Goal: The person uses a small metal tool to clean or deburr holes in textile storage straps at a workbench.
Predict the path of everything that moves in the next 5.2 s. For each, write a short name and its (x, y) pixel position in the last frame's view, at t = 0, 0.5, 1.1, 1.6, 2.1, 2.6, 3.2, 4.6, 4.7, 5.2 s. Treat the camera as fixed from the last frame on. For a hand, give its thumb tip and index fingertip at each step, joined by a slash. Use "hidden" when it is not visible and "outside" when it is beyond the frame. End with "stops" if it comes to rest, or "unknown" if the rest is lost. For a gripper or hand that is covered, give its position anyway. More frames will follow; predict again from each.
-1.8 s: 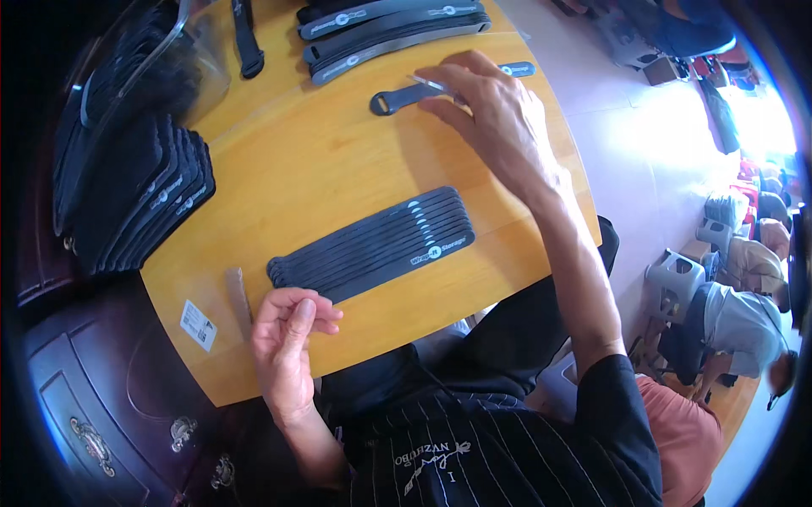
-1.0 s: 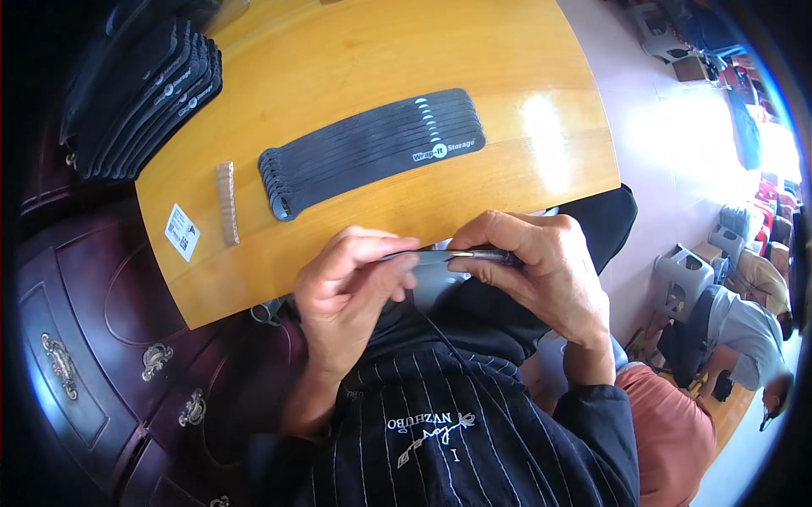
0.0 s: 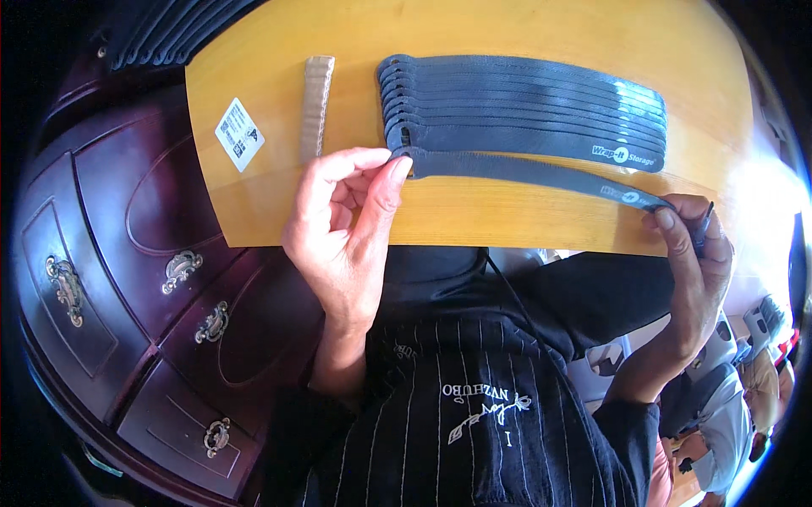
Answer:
single grey hook-and-loop strap: (539, 171) (532, 158) (542, 154) (552, 158) (541, 159) (556, 155) (542, 156) hidden hidden hidden
small clear-handled screwdriver: (702, 231) (710, 212) (720, 213) (691, 199) (686, 196) (686, 193) (703, 182) (668, 145) (670, 145) outside
left hand: (403, 168)/(379, 151) (402, 153)/(381, 141) (415, 148)/(395, 139) (391, 152)/(370, 145) unknown
right hand: (657, 211)/(660, 208) (659, 197)/(670, 201) (665, 189)/(674, 198) (646, 182)/(653, 181) (647, 179)/(656, 182) (649, 177)/(659, 185) (651, 169)/(668, 184) (644, 120)/(635, 180) (645, 125)/(635, 182) outside

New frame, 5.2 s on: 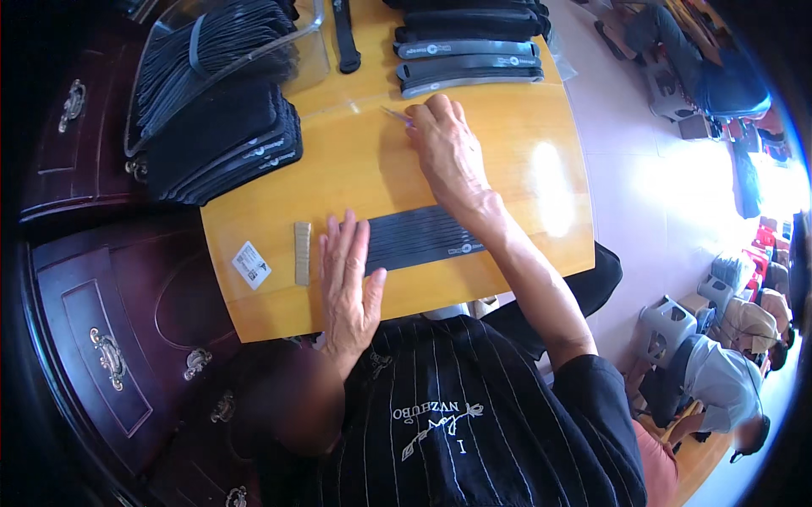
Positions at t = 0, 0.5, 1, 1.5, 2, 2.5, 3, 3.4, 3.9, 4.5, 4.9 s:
small clear-handled screwdriver: (411, 122) (388, 150) stops
fanned sheet of overlapping straps: (412, 237) (412, 237) (412, 237) (425, 225) (421, 233) (416, 342) (458, 347) (437, 333) (490, 260) (542, 213) (529, 220)
left hand: (385, 267)/(363, 222) (399, 241)/(377, 195) (365, 256)/(340, 202) (372, 314)/(368, 289) (305, 301)/(298, 285) (300, 326)/(313, 278) (341, 322)/(368, 312) (341, 299)/(364, 312) (332, 278)/(376, 270) (563, 195)/(575, 154) (557, 193)/(577, 165)
right hand: (415, 132)/(415, 120) (421, 250)/(432, 190) (472, 235)/(483, 189) (472, 219)/(493, 197) (483, 226)/(492, 224) (478, 397)/(488, 392) (540, 354)/(549, 349) (516, 343)/(518, 339) (555, 301)/(549, 284) (522, 288)/(538, 249) (520, 282)/(545, 231)

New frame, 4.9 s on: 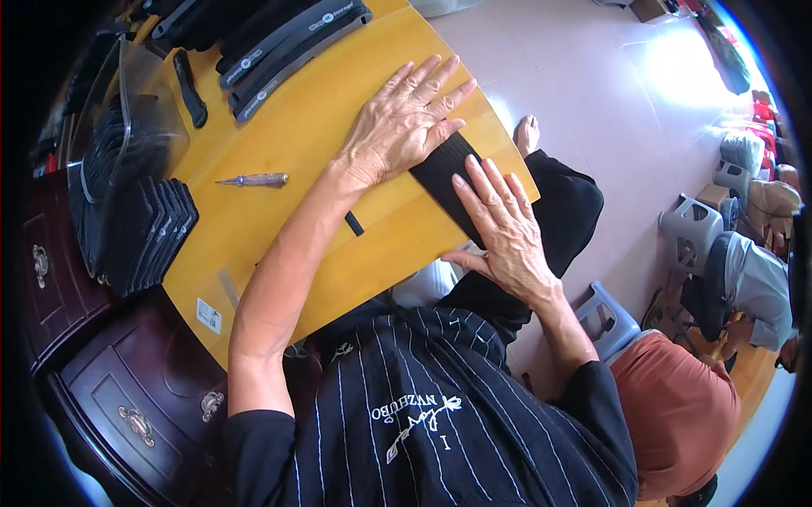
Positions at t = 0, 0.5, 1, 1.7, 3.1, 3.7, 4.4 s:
fanned sheet of overlapping straps: (447, 171) (468, 185) (300, 324) (270, 280) (238, 323) (124, 254) (122, 247)
left hand: (460, 128)/(473, 84) (333, 176)/(338, 103) (246, 329)/(234, 311) (267, 315)/(221, 307) (187, 340)/(197, 333) (108, 289)/(106, 282) (106, 292)/(103, 287)
right hand: (447, 251)/(458, 180) (549, 245)/(537, 216) (379, 296)/(381, 289) (337, 240)/(344, 236) (268, 274)/(278, 277) (135, 208)/(141, 180) (143, 186)/(157, 170)

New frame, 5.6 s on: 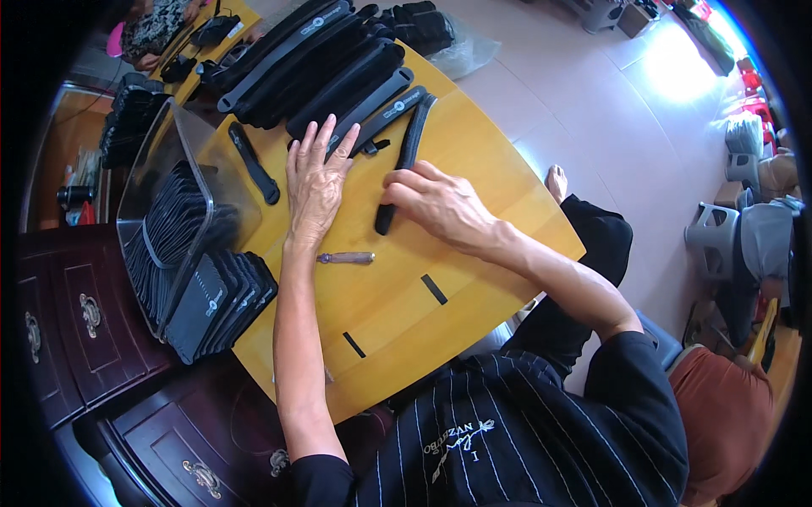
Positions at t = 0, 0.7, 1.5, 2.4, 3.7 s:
small clear-handled screwdriver: (343, 257) (343, 257) (343, 257) (378, 274) (520, 368)
narrow bundle of stacked grey straps: (406, 158) (564, 168) (391, 391) (353, 424) (421, 393)
left hand: (350, 161)/(362, 128) (338, 161)/(349, 125) (329, 345)/(346, 354) (324, 409)/(375, 412) (437, 384)/(431, 341)
right hand: (408, 210)/(394, 197) (622, 201)/(612, 183) (451, 414)/(432, 409) (371, 304)/(370, 287) (491, 382)/(467, 357)

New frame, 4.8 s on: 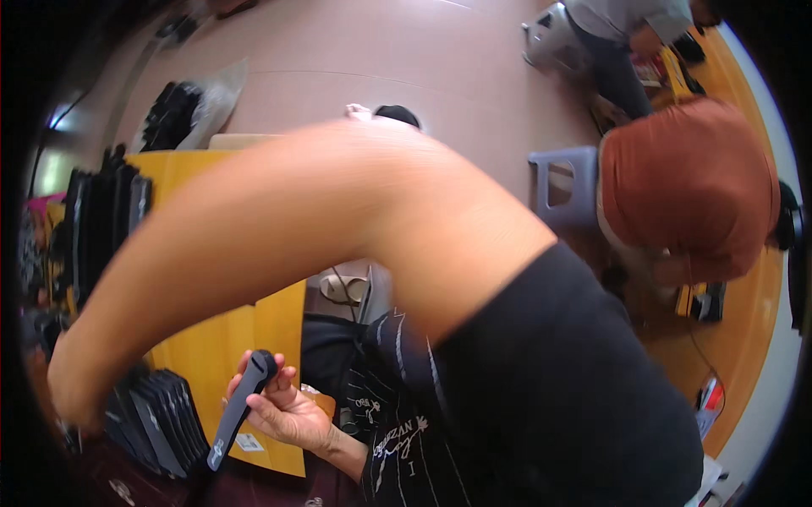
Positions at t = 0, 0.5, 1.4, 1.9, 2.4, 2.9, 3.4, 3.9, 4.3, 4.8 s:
small clear-handled screwdriver: hidden (389, 246) (419, 298) (364, 211) (365, 227) (374, 269) (377, 267) (372, 264) (375, 271) (377, 278)
narrow bundle of stacked grey straps: (239, 406) (258, 341) (255, 375) (227, 336) (257, 309) (257, 325) (261, 327) (264, 326) (270, 326) (286, 346)
left hand: (272, 389)/(257, 346) (317, 320)/(295, 292) (351, 325)/(309, 305) (311, 297)/(271, 271) (334, 276)/(298, 255) (334, 276)/(300, 259) (335, 276)/(296, 262) (330, 274)/(288, 267) (337, 273)/(288, 262) (343, 275)/(293, 273)
right hand: (60, 337)/(57, 314) (348, 289)/(346, 265) (363, 294)/(361, 276) (330, 239)/(325, 248) (382, 240)/(366, 217) (388, 280)/(379, 262) (384, 277)/(371, 258) (386, 267)/(370, 260) (385, 273)/(366, 263) (394, 274)/(364, 276)

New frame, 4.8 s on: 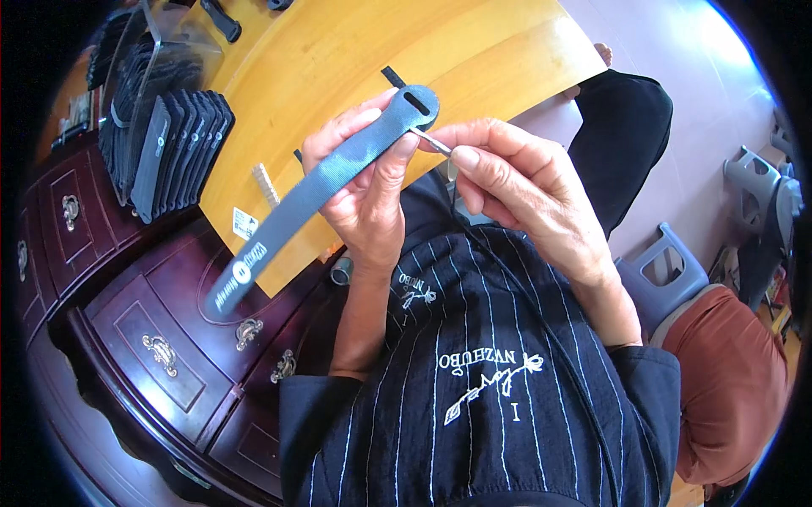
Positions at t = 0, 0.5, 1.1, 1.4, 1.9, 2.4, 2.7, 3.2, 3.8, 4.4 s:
small clear-handled screwdriver: (449, 152) (434, 150) (425, 147) (418, 134) (407, 128) (422, 129) (440, 127) (453, 129) (484, 145) (477, 59)
narrow bundle of stacked grey straps: (317, 186) (374, 246) (367, 229) (371, 228) (376, 223) (377, 223) (364, 245) (387, 244) (316, 115) (422, 136)
left hand: (413, 139)/(361, 115) (388, 140)/(360, 122) (399, 132)/(348, 127) (399, 128)/(350, 124) (392, 128)/(349, 124) (409, 129)/(362, 125) (420, 140)/(359, 129) (437, 144)/(389, 134) (407, 133)/(391, 103) (500, 216)/(499, 195)
right hand: (470, 150)/(434, 148) (446, 154)/(425, 144) (438, 134)/(416, 138) (436, 135)/(417, 128) (428, 123)/(409, 124) (432, 108)/(417, 119) (436, 138)/(438, 103) (456, 139)/(450, 97) (458, 151)/(452, 132) (473, 83)/(461, 66)

